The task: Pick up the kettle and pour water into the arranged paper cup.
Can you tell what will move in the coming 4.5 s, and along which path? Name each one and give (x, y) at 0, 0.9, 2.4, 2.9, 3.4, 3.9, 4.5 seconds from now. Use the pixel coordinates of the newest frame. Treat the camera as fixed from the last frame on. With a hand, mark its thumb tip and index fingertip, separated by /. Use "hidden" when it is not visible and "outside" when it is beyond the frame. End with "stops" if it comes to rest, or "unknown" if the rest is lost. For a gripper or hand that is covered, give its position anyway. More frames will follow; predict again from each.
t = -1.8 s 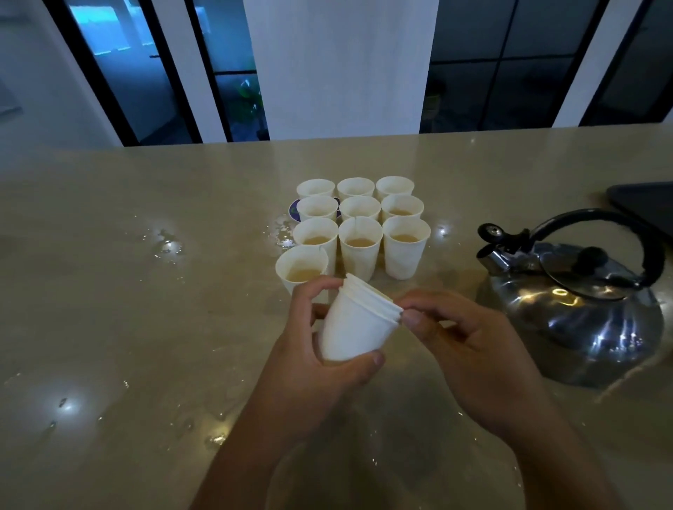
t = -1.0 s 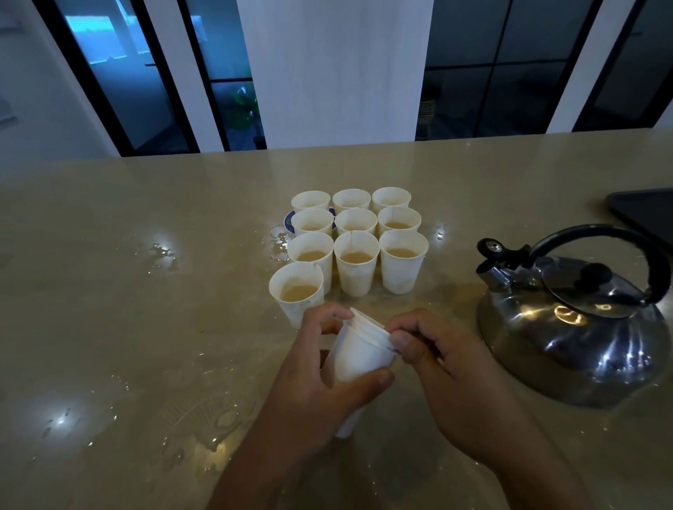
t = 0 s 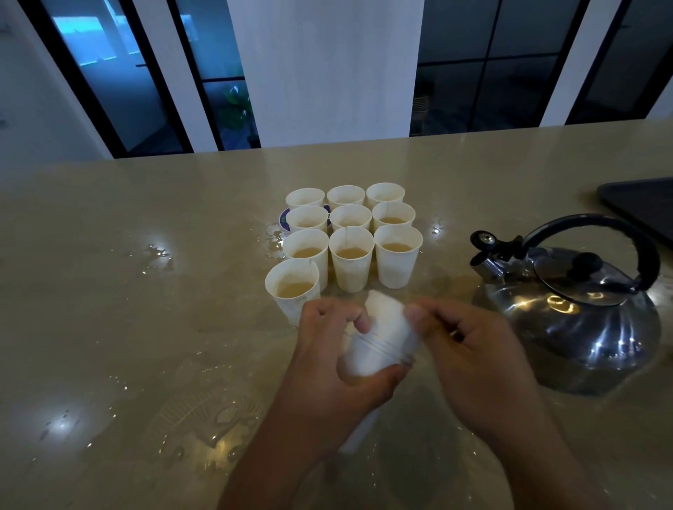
white paper cup: (387, 319) (348, 285) stops
white paper cup: (381, 341) (358, 344) (351, 354) stops
white paper cup: (369, 358) (358, 379) (353, 388) stops
steel kettle with black handle: (570, 313) (570, 313) (570, 313) (570, 313) (581, 323) (544, 309) (485, 308)
steel kettle lid with black knob: (584, 276) (584, 276) (584, 276) (584, 276) (585, 280) (531, 250) (456, 246)
left hand: (407, 381)/(375, 329) (374, 397)/(332, 318) (259, 304)/(243, 255) (497, 224)/(512, 205) (543, 242)/(538, 231) (471, 209)/(455, 211) (402, 216)/(375, 233)
right hand: (409, 311)/(395, 324) (361, 305)/(351, 294) (384, 295)/(368, 258) (552, 227)/(548, 213) (570, 226)/(569, 228) (501, 186)/(495, 181) (409, 188)/(411, 181)

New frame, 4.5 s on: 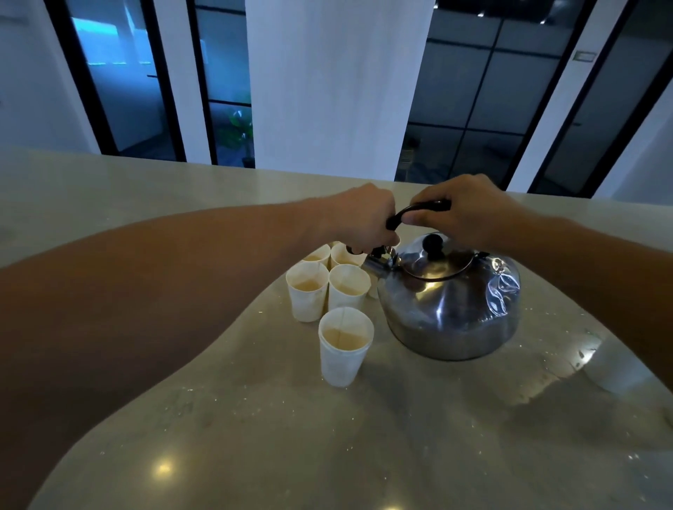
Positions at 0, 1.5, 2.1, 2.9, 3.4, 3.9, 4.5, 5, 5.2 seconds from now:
white paper cup: (346, 331) (346, 331) (346, 331) (346, 331) (346, 331) (346, 331) (377, 303) (407, 302) (425, 276)
white paper cup: (343, 364) (343, 364) (343, 364) (343, 364) (343, 364) (343, 364) (364, 329) (371, 342) (361, 325)
steel kettle with black handle: (449, 297) (450, 294) (451, 293) (517, 308) stops
steel kettle lid with black knob: (433, 257) (428, 255) (443, 252) (519, 282) stops
left hand: (396, 233)/(376, 242) (394, 237)/(376, 245) (412, 228)/(398, 227) (493, 254)/(483, 251) (486, 262)/(487, 242) (301, 377)/(307, 315) (400, 352)/(364, 289) (405, 360)/(373, 316) (393, 339)/(356, 299)
right hand: (405, 213)/(406, 209) (394, 217)/(397, 213) (415, 204)/(434, 219) (531, 230)/(532, 255) (526, 226)/(528, 242) (386, 325)/(377, 318) (408, 317)/(397, 308) (441, 302)/(430, 303) (453, 269)/(448, 266)

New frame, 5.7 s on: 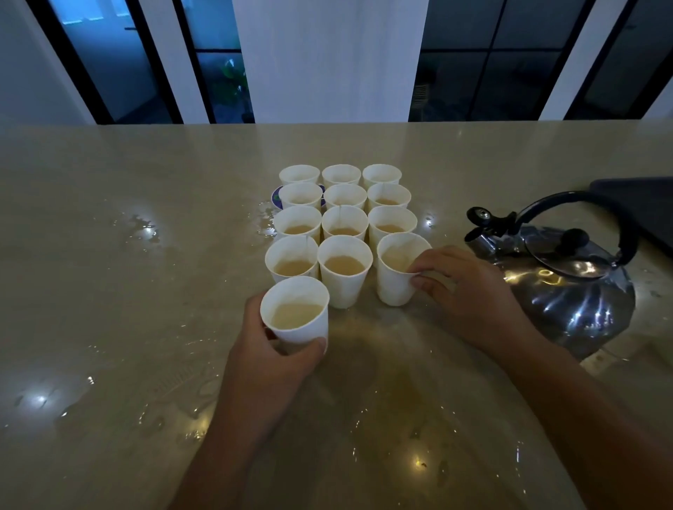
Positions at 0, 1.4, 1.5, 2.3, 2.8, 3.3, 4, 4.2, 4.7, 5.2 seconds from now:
steel kettle with black handle: (560, 291) (555, 291) (557, 293) (571, 292) (557, 273) (562, 261) (561, 269) (560, 269) (547, 268) (528, 263)
steel kettle lid with black knob: (570, 249) (580, 251) (581, 252) (585, 248) (550, 217) (534, 206) (528, 214) (525, 215) (525, 208) (509, 192)
left hand: (328, 342)/(286, 293) (545, 223)/(529, 203) (548, 222)/(532, 206) (537, 210)/(523, 207) (483, 188)/(470, 185) (470, 186)/(451, 181) (466, 202)/(451, 199) (464, 202)/(449, 202) (469, 184)/(452, 181) (448, 164)/(428, 160)
right hand: (420, 282)/(413, 274) (590, 182)/(574, 185) (577, 185)/(574, 197) (565, 190)/(555, 179) (503, 156)/(491, 148) (474, 156)/(460, 152) (465, 171)/(454, 166) (462, 172)/(451, 169) (476, 149)/(469, 148) (457, 117)/(452, 122)

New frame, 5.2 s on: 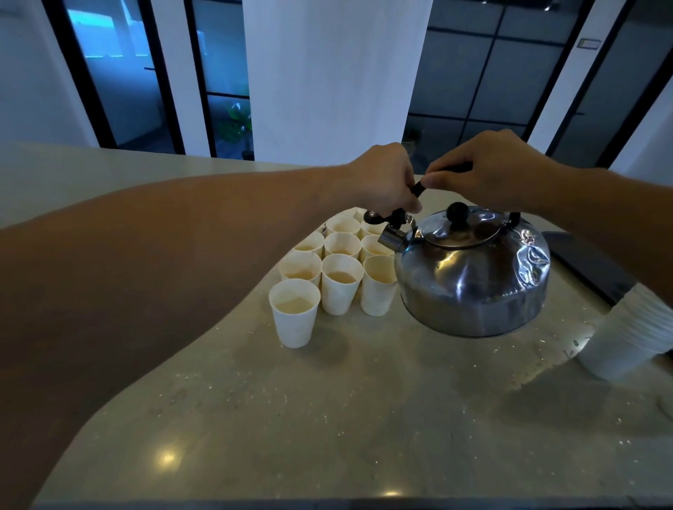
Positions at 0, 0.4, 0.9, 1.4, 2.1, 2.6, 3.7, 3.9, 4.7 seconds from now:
steel kettle with black handle: (471, 271) (442, 268) (399, 302) (400, 302) (410, 294) (530, 259) (497, 305) (503, 307) (505, 306)
steel kettle lid with black knob: (459, 224) (423, 215) (369, 248) (363, 250) (390, 233) (529, 200) (506, 274) (516, 274) (511, 273)
left hand: (422, 204)/(408, 201) (381, 199)/(368, 195) (330, 236)/(315, 231) (326, 242)/(313, 239) (351, 211)/(341, 208) (487, 161)/(472, 158) (487, 245)/(486, 228) (513, 256)/(509, 241) (511, 273)/(491, 262)
right hand: (427, 174)/(425, 177) (380, 163)/(380, 167) (317, 204)/(324, 208) (309, 205)/(316, 212) (341, 172)/(355, 187) (492, 125)/(522, 162) (510, 226)/(505, 241) (527, 230)/(521, 215) (525, 241)/(512, 263)

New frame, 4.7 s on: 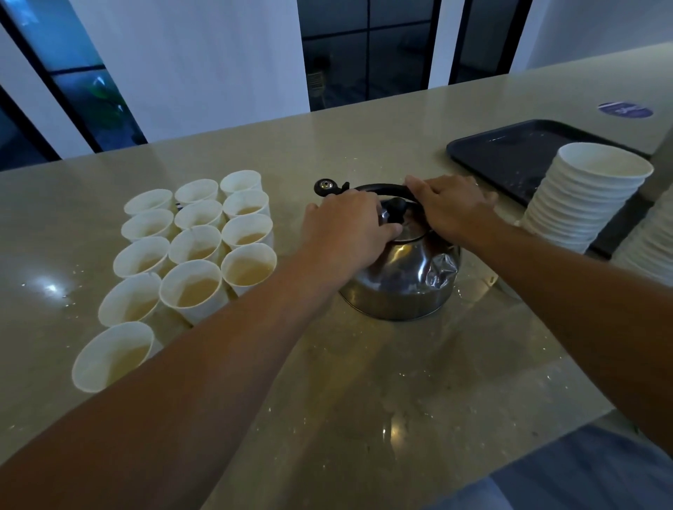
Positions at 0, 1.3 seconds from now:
steel kettle lid with black knob: (400, 219) (411, 179)
left hand: (400, 219)/(379, 210) (405, 153)/(380, 163)
right hand: (412, 171)/(409, 200) (454, 189)/(425, 192)

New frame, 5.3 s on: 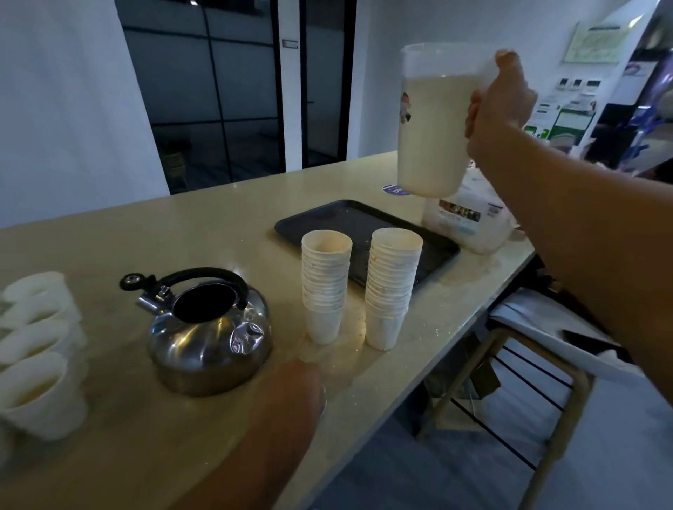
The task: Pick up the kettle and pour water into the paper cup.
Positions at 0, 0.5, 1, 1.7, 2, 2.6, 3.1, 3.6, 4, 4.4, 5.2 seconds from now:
steel kettle lid with black knob: hidden hidden hidden (161, 500) (125, 489) stops
clear plastic pitcher: (442, 121) hidden hidden (239, 428) (263, 384) (238, 394) (212, 394) (201, 372) stops

